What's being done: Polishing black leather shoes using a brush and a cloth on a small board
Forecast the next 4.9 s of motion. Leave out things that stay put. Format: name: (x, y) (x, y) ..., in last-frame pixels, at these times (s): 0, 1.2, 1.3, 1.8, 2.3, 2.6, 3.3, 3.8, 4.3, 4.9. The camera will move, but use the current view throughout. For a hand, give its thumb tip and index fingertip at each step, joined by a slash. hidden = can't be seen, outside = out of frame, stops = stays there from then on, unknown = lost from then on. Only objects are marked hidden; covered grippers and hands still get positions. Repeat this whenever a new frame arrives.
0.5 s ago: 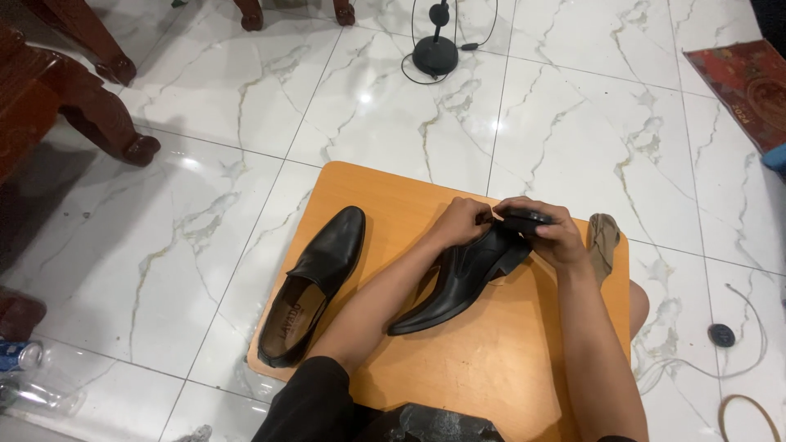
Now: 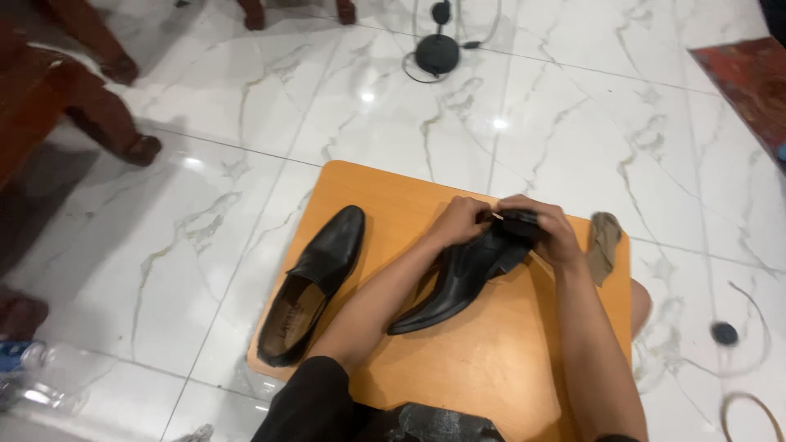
right hand: (541, 222)/(502, 206) (541, 214)/(509, 200) (541, 210)/(510, 199) (551, 212)/(515, 198) (549, 207)/(518, 195) (551, 205)/(516, 196) (549, 210)/(513, 197) (540, 203)/(507, 196) (538, 203)/(519, 199) (538, 207)/(530, 216)

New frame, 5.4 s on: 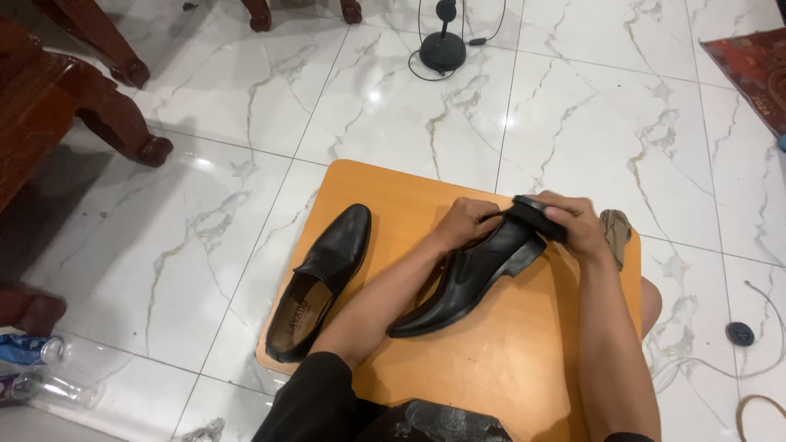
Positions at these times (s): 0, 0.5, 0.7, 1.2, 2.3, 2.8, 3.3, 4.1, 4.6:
right hand: (542, 205)/(530, 207) (539, 212)/(524, 212) (537, 213)/(526, 209) (537, 215)/(523, 199) (540, 204)/(522, 194) (537, 215)/(522, 195) (547, 207)/(528, 199) (539, 214)/(526, 227) (546, 227)/(524, 206)

